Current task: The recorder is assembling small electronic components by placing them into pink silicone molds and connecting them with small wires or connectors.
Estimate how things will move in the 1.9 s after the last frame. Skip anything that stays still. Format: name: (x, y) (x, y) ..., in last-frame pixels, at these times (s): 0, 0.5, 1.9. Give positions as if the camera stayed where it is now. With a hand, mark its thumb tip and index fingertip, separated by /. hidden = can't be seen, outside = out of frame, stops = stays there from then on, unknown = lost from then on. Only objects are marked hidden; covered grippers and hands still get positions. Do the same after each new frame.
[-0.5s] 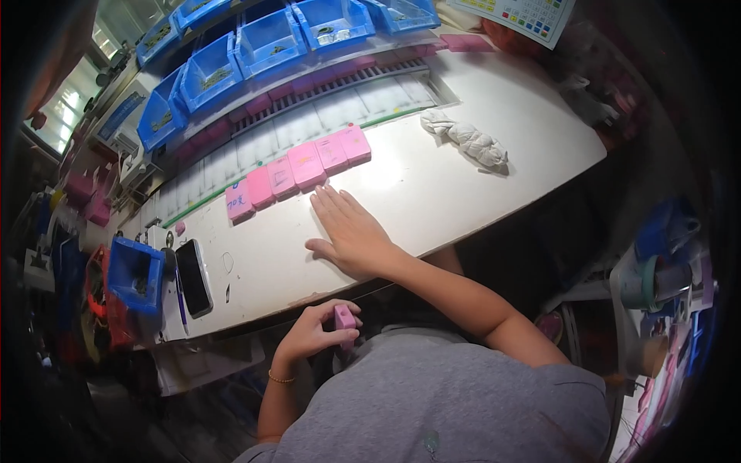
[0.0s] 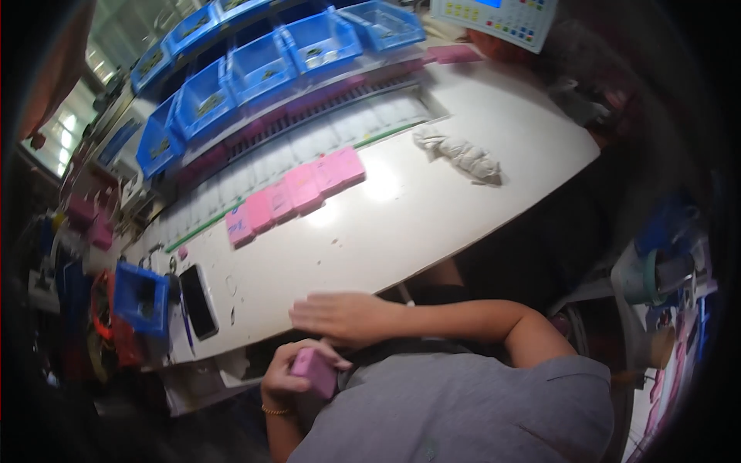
pink silicone mold: (314, 372) (349, 257) (347, 241)
left hand: (307, 387)/(331, 351) (356, 271)/(344, 237) (325, 245)/(323, 245)
right hand: (321, 346)/(299, 319) (354, 263)/(342, 243) (377, 248)/(365, 230)

